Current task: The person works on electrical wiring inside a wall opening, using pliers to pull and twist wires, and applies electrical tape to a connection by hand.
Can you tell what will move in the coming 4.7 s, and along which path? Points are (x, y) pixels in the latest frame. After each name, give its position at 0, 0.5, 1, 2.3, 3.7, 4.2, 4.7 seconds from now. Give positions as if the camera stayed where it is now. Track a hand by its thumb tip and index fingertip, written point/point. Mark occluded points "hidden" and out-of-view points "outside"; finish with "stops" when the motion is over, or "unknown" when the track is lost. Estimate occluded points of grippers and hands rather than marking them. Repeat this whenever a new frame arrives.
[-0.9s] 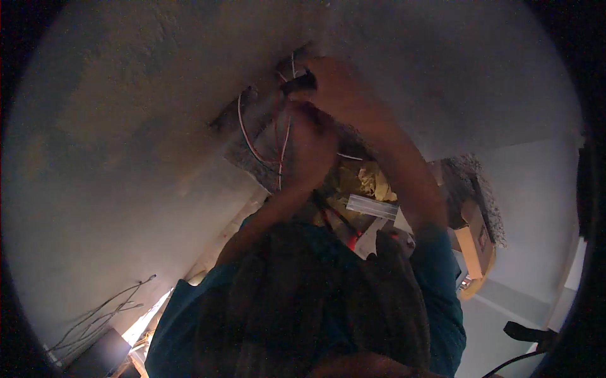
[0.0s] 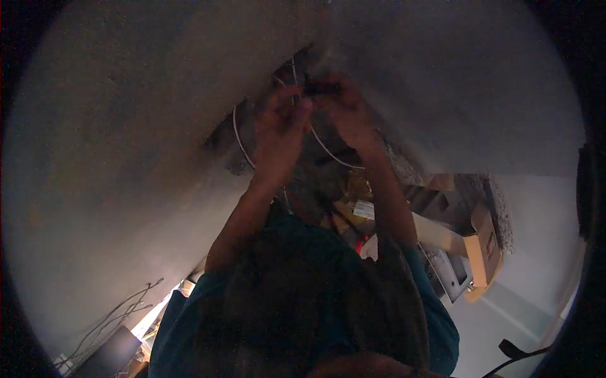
black electrical tape roll: (323, 88) (326, 90) (316, 68) (325, 84) (321, 80) (324, 83) (330, 86)
left hand: (309, 103)/(302, 95) (307, 105)/(306, 99) (323, 111)/(321, 101) (309, 99)/(306, 96) (332, 98)/(309, 79) (322, 98)/(304, 88) (311, 102)/(312, 101)
right hand: (319, 99)/(315, 84) (334, 96)/(326, 86) (311, 84)/(310, 68) (324, 90)/(317, 82) (321, 92)/(317, 73) (321, 97)/(318, 85) (337, 87)/(326, 84)

